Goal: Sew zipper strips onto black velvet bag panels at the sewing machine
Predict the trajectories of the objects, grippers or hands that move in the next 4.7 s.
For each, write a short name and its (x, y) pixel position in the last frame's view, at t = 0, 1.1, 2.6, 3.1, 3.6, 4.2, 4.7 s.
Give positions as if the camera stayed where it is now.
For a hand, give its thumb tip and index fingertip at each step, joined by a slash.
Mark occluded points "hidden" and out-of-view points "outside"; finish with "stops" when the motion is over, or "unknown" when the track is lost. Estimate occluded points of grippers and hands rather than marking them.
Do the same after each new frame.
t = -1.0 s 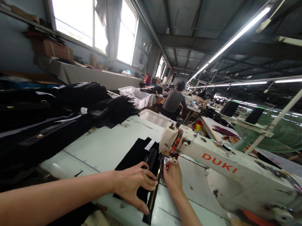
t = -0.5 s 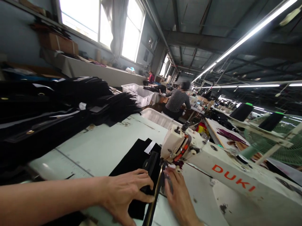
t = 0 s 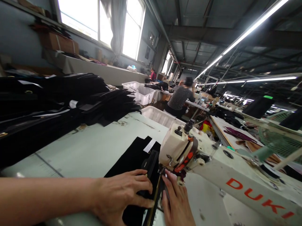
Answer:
black velvet panel with leather tab and white label: (134, 173) (144, 156) hidden hidden (179, 210) outside outside
black zipper strip with gold teeth: (155, 200) (159, 179) hidden hidden (149, 203) (146, 220) (166, 212)
plain black velvet panel: hidden hidden hidden hidden (106, 186) (103, 221) outside
left hand: outside/(157, 211) (144, 218)/(162, 184) (120, 115)/(120, 112) unknown
right hand: (166, 193)/(162, 177) (168, 201)/(157, 186) unknown

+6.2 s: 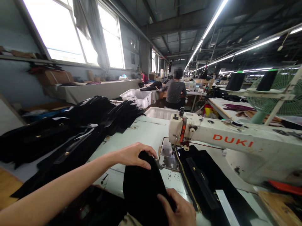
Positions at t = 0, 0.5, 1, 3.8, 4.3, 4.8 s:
black velvet panel with leather tab and white label: (212, 187) (212, 187) (212, 187) (212, 187) (212, 187) (203, 166)
black zipper strip with gold teeth: (186, 179) (186, 179) (186, 179) (186, 179) (186, 179) (186, 169)
plain black velvet panel: (144, 191) (144, 195) (147, 200) (157, 204) (136, 207) (149, 183)
left hand: (152, 169)/(156, 161) (152, 170)/(156, 162) (152, 164)/(148, 163) (135, 187)/(148, 191) (154, 161)/(151, 165) (169, 157)/(169, 154)

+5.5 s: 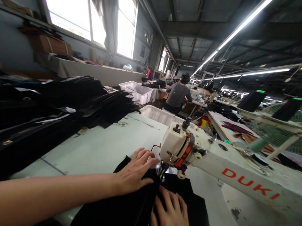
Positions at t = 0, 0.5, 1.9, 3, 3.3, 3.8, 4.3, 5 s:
black velvet panel with leather tab and white label: (183, 206) (182, 205) (183, 192) (182, 192) (182, 191) (181, 194) outside outside
black zipper strip with gold teeth: (159, 195) (156, 200) (159, 187) (159, 187) (158, 188) (157, 192) (157, 207) (156, 210)
plain black velvet panel: (124, 198) (127, 191) (133, 178) (134, 180) (135, 179) (130, 185) (123, 196) (123, 201)
left hand: (151, 178)/(160, 166) (146, 222)/(159, 192) (149, 206)/(162, 180) (150, 199)/(164, 175) (150, 198)/(164, 173) (156, 195)/(164, 172) outside/(150, 216) outside
right hand: (158, 205)/(153, 194) (165, 201)/(156, 192) (163, 194)/(159, 183) (163, 191)/(160, 179) (164, 189)/(161, 177) (164, 189)/(161, 175) outside/(152, 216) outside

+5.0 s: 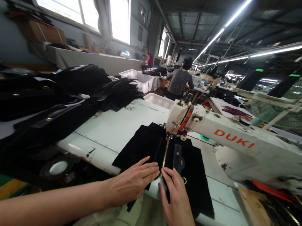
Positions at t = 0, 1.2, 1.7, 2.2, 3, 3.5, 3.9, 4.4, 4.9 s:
black velvet panel with leather tab and white label: (188, 173) (185, 170) (185, 159) (185, 150) (186, 143) (186, 145) stops
black zipper strip with gold teeth: (165, 157) (164, 155) (165, 149) (166, 142) (167, 137) stops
plain black velvet panel: (140, 156) (139, 154) (144, 145) (147, 138) (152, 130) stops
left hand: (145, 182)/(163, 176) (145, 193)/(163, 179) (148, 181)/(169, 165) (153, 168)/(166, 156) (159, 150)/(168, 144) (160, 143)/(168, 143) (157, 147)/(168, 144) stops

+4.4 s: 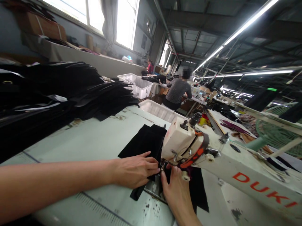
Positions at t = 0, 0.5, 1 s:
right hand: (165, 171)/(167, 165) (166, 165)/(165, 163) (169, 180)/(162, 171)

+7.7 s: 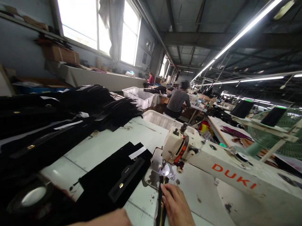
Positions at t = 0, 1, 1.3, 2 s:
black velvet panel with leather tab and white label: (113, 181) (138, 188) stops

